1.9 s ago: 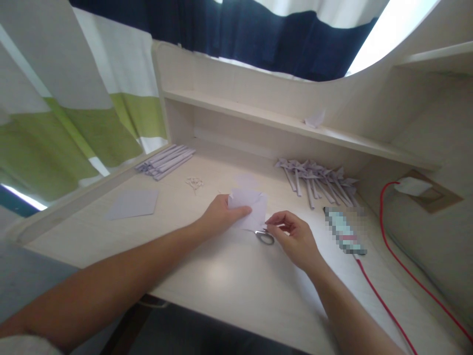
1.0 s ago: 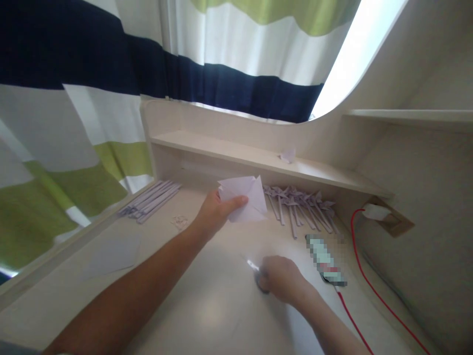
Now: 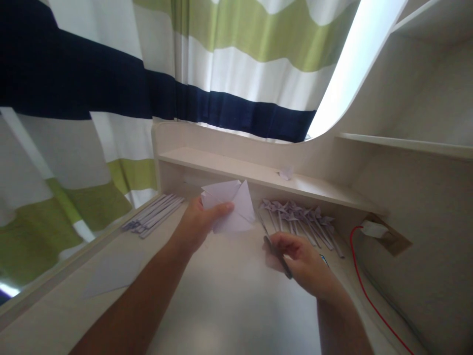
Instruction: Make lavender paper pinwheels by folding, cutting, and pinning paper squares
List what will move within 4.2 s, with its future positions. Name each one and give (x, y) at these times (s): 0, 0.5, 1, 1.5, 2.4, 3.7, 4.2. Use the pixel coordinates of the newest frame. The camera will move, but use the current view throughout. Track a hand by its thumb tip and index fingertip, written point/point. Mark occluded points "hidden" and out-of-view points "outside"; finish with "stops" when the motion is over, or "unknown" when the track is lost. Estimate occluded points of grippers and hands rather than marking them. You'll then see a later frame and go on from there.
black-handled scissors: (272, 246) (280, 263) (274, 262) stops
right hand: (261, 261)/(267, 256) (274, 283)/(279, 277) (265, 284)/(276, 279) stops

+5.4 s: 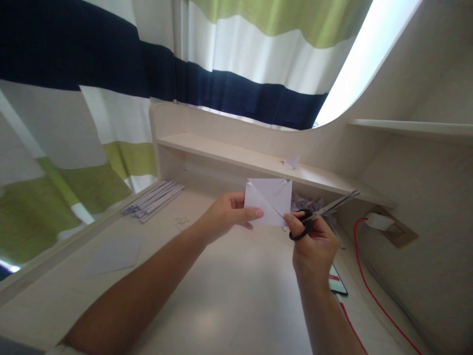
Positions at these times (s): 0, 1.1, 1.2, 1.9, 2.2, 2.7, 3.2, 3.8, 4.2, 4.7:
lavender paper square with diagonal slits: (268, 202) (255, 205) (254, 205) (230, 181) (232, 184) stops
black-handled scissors: (314, 216) (290, 225) (289, 225) (274, 243) (269, 242) stops
left hand: (266, 213)/(267, 207) (258, 205)/(254, 209) (258, 205)/(254, 209) (232, 178)/(233, 178) (234, 180)/(235, 180) (239, 186)/(236, 180) (239, 185)/(234, 177) (240, 184)/(234, 179) (241, 188)/(233, 178) (241, 188)/(233, 179)
right hand: (287, 214)/(291, 216) (266, 224)/(271, 223) (264, 224)/(270, 223) (261, 254)/(267, 257) (256, 257)/(269, 263) (255, 256)/(269, 263) (255, 257)/(270, 265) (256, 255)/(271, 265) stops

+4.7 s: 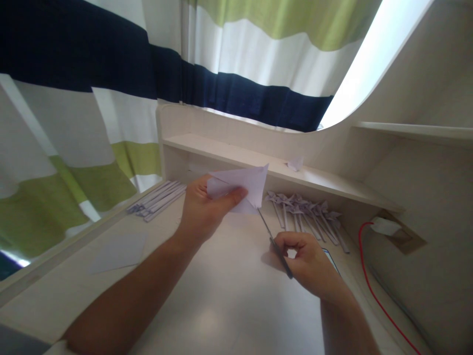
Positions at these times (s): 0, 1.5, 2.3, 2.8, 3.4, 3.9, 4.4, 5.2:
lavender paper square with diagonal slits: (239, 188) (255, 214) (273, 200) (268, 204) (249, 195) (241, 190) stops
black-handled scissors: (274, 243) (311, 219) (314, 221) (311, 225) (295, 233) (289, 252) stops
left hand: (247, 190)/(239, 180) (254, 216)/(253, 215) (283, 225)/(281, 216) (267, 205)/(267, 208) (255, 196)/(254, 194) (246, 191)/(246, 186) (245, 192)/(244, 189) (247, 194)/(245, 190)
right hand: (260, 258)/(279, 267) (288, 224)/(289, 226) (289, 214)/(291, 218) (283, 218)/(286, 220) (274, 237)/(277, 240) (274, 268)/(281, 272) (272, 273)/(285, 277) (271, 270)/(287, 277)

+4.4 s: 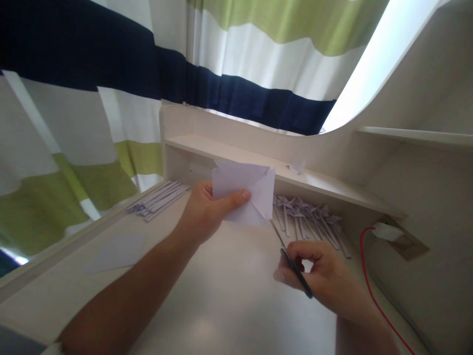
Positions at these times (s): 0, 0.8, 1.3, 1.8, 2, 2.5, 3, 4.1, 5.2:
lavender paper square with diagonal slits: (244, 193) (244, 194) (243, 194) (244, 194) (242, 192) (263, 247) (281, 204) (267, 212) (246, 192)
black-handled scissors: (288, 256) (288, 257) (288, 255) (290, 255) (289, 258) (307, 238) (322, 222) (299, 230) (284, 255)
left hand: (248, 194)/(246, 191) (249, 196)/(247, 192) (249, 195)/(248, 191) (250, 194)/(248, 191) (248, 193)/(246, 190) (262, 252)/(266, 253) (274, 218)/(272, 215) (268, 214)/(264, 216) (250, 191)/(249, 195)
right hand: (273, 277)/(286, 282) (272, 274)/(288, 282) (270, 271)/(292, 282) (271, 270)/(298, 282) (275, 277)/(291, 280) (284, 246)/(285, 249) (296, 221)/(296, 230) (276, 232)/(279, 239) (268, 269)/(285, 279)

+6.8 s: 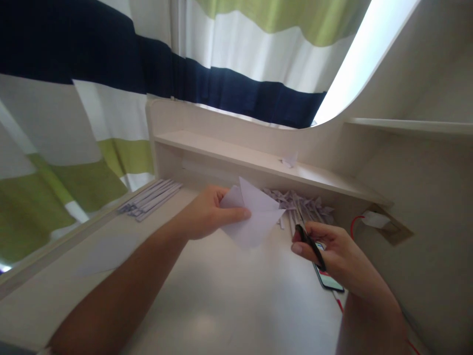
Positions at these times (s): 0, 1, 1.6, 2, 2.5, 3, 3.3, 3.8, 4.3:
lavender paper square with diagonal slits: (250, 213) (231, 235) (190, 285) (170, 262) (154, 252) (155, 251) (156, 251) (218, 224) (265, 222)
black-handled scissors: (305, 238) (253, 271) (248, 269) (257, 259) stops
small white pin: hidden hidden hidden hidden hidden (186, 224) (189, 220) (245, 213) (289, 217)
left hand: (252, 213)/(251, 214) (230, 238)/(230, 238) (185, 288)/(183, 293) (169, 263)/(170, 265) (154, 251)/(152, 255) (155, 251)/(154, 253) (154, 251)/(156, 252) (217, 226)/(219, 228) (267, 225)/(263, 227)
right hand: (290, 245)/(298, 252) (256, 284)/(258, 275) (251, 281)/(254, 269) (219, 244)/(222, 237) unknown

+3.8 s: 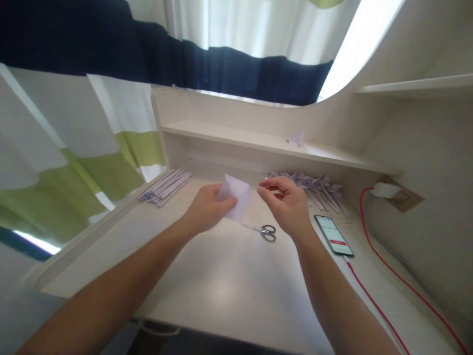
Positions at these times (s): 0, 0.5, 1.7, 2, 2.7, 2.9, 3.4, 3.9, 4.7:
lavender paper square with diagonal slits: (235, 198) (281, 190) (268, 215) (268, 211) (268, 220) (268, 220) (270, 221) (269, 224) (268, 228)
small white pin: (259, 186) (303, 183) (306, 185) (311, 190) (290, 200) (291, 199) (291, 199) (290, 201) (291, 203)
left hand: (236, 199)/(236, 202) (283, 192)/(278, 196) (281, 196)/(275, 197) (277, 193)/(275, 195) (283, 194)/(280, 196) (284, 194)/(280, 197) (288, 197)/(282, 197) (287, 198)/(284, 199) (287, 202)/(284, 203)
right hand: (260, 188)/(258, 186) (303, 183)/(303, 180) (304, 190)/(306, 177) (307, 195)/(309, 189) (294, 204)/(294, 200) (293, 203)/(294, 199) (294, 203)/(294, 200) (293, 206)/(295, 202) (294, 206)/(295, 205)

